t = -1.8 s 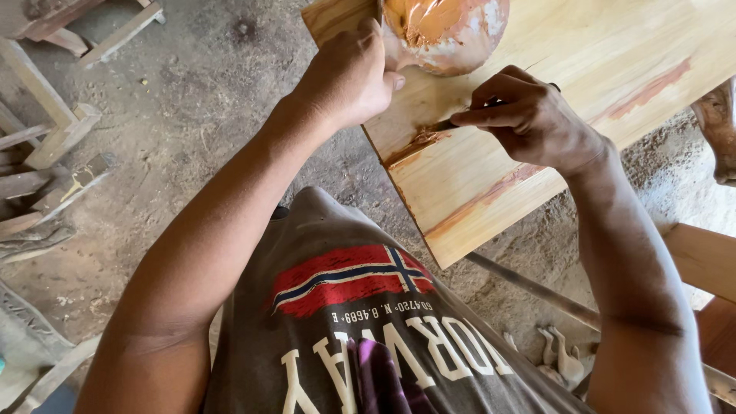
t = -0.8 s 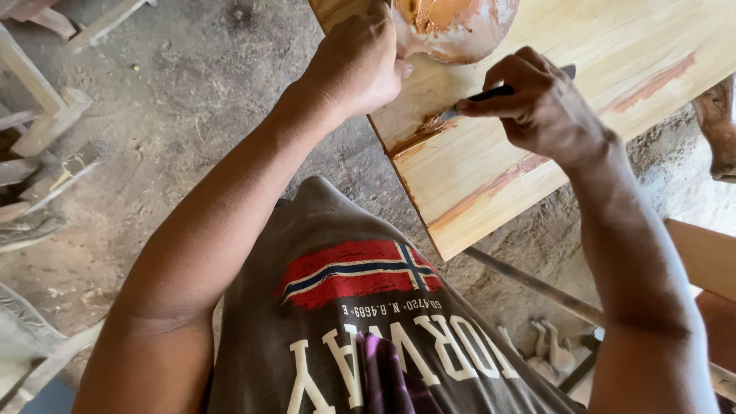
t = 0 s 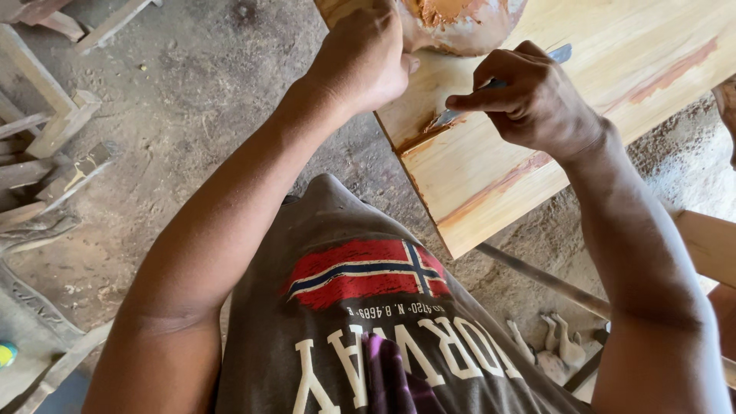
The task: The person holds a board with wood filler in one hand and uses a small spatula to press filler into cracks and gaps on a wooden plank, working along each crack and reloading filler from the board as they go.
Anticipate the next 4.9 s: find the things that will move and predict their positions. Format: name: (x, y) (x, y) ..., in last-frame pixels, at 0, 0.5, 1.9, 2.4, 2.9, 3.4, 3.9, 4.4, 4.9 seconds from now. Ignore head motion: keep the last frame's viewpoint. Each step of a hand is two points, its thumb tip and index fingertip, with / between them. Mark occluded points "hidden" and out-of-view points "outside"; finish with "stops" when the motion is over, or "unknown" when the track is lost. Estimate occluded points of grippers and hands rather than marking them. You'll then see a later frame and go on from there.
round paddle board with orange filler: (458, 14) (461, 19) (460, 29) (463, 12) (470, 13) (470, 24) (474, 24) (470, 13) (466, 23)
small metal spatula: (489, 90) (495, 95) (500, 89) (481, 101) (509, 79) (509, 92) (513, 105) (541, 83) (504, 108)
left hand: (411, 60)/(388, 30) (416, 57)/(395, 33) (418, 59)/(402, 34) (418, 54)/(408, 47) (424, 57)/(403, 35) (429, 65)/(413, 44) (426, 64)/(421, 53) (421, 60)/(399, 30) (420, 62)/(407, 50)
right hand: (479, 100)/(452, 109) (486, 93)/(479, 93) (494, 83)/(484, 86) (484, 98)/(474, 98) (507, 87)/(489, 96) (505, 101)/(488, 110) (501, 118)/(488, 118) (531, 82)/(511, 75) (500, 112)/(480, 115)

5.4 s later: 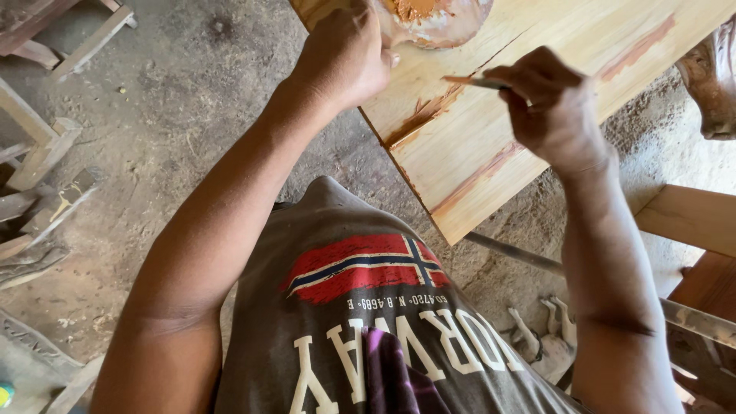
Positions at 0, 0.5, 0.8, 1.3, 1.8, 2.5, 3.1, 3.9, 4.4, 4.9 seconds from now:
round paddle board with orange filler: (434, 13) (435, 16) (438, 17) (436, 20) (437, 19) (444, 14) (448, 21) (434, 48) (258, 31) (222, 61)
small metal spatula: (497, 84) (490, 93) (484, 121) (478, 123) (485, 107) (464, 107) (543, 87) (467, 216) (404, 207) (448, 206)
left hand: (392, 55)/(365, 31) (395, 57)/(372, 42) (396, 59)/(367, 34) (394, 59)/(369, 26) (398, 57)/(371, 28) (400, 59)/(375, 30) (400, 58)/(383, 49) (403, 67)/(389, 23) (236, 120)/(213, 100) (207, 181)/(182, 148)
right hand: (504, 80)/(490, 73) (486, 89)/(473, 98) (484, 118)/(483, 117) (476, 120)/(476, 118) (494, 101)/(490, 100) (460, 109)/(450, 112) (536, 82)/(518, 91) (473, 226)/(470, 213) (408, 227)/(409, 205) (458, 230)/(456, 209)

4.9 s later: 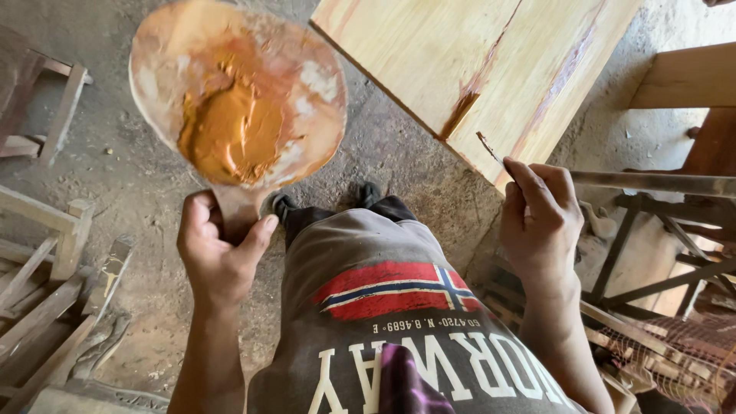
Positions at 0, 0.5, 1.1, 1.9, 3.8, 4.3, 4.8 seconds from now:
round paddle board with orange filler: (238, 101) (325, 118) (473, 98) (421, 95) outside outside outside
small metal spatula: (501, 163) (569, 104) (588, 93) (527, 93) outside outside outside
left hand: (269, 221)/(235, 200) (377, 228)/(348, 221) (492, 196)/(468, 197) (464, 180)/(443, 183) outside unknown
right hand: (517, 183)/(512, 164) (578, 118)/(577, 104) (605, 87)/(608, 86) (549, 76)/(534, 87) outside outside outside

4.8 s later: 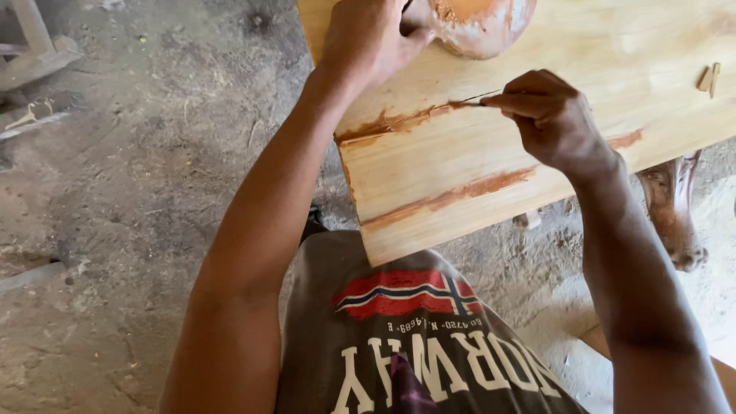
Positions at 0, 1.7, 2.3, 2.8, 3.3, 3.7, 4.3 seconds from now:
round paddle board with orange filler: (477, 17) (468, 47) (474, 44) (480, 41) (474, 34) hidden hidden
small metal spatula: (489, 103) (483, 132) (508, 94) (537, 95) (522, 108) (510, 94) (490, 121)
left hand: (434, 32)/(419, 17) (434, 39)/(414, 32) unknown
right hand: (498, 107)/(482, 108) (491, 136)/(476, 129) (523, 84)/(493, 99) (554, 85)/(529, 96) (517, 107)/(497, 111) (503, 93)/(478, 106) (509, 130)/(487, 122)

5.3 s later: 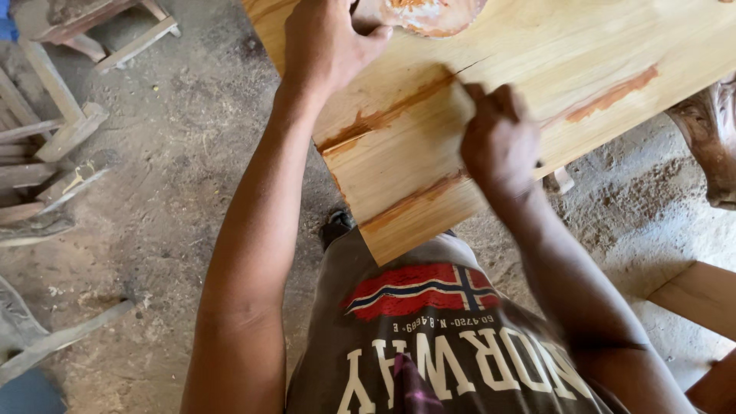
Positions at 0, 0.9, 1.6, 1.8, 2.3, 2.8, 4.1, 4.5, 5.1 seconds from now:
round paddle board with orange filler: (428, 12) outside outside outside outside outside (431, 8) (424, 15) (423, 15)
small metal spatula: (469, 92) (490, 77) outside outside (509, 65) (522, 48) (552, 50) (492, 86) (521, 65)
left hand: (388, 27)/(361, 8) (398, 20)/outside (390, 13)/outside (389, 16)/outside (388, 18)/outside (385, 20)/(357, 8) stops
right hand: (474, 111)/(457, 94) (492, 87)/(474, 77) outside outside (524, 66)/(506, 60) (519, 55)/(498, 63) (567, 54)/(549, 57) (509, 99)/(497, 89) (543, 73)/(528, 65)

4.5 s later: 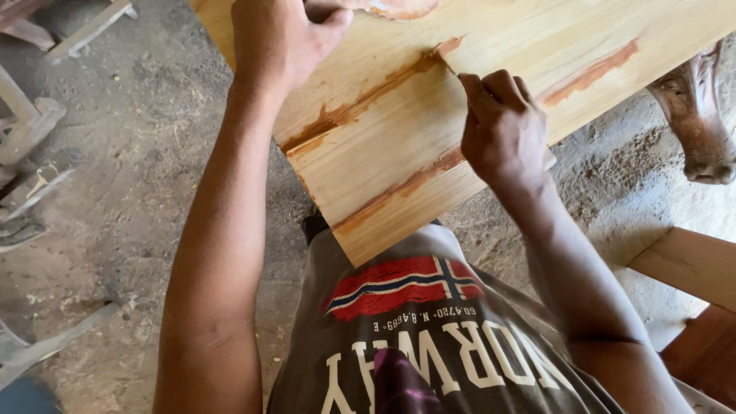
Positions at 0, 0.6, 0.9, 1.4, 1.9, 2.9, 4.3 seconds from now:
round paddle board with orange filler: (389, 6) (387, 6) (386, 1) outside outside outside outside
small metal spatula: (462, 78) (492, 54) (481, 71) (487, 54) (423, 96) (489, 55) (425, 78)
left hand: (345, 12)/(317, 2) (345, 16)/(318, 5) (345, 13)/outside (347, 10)/outside (348, 7)/outside (337, 3)/outside outside
right hand: (479, 92)/(467, 82) (514, 62)/(499, 53) (501, 75)/(489, 66) (503, 67)/(494, 49) (455, 120)/(434, 99) (502, 61)/(490, 48) (444, 74)/(421, 65)

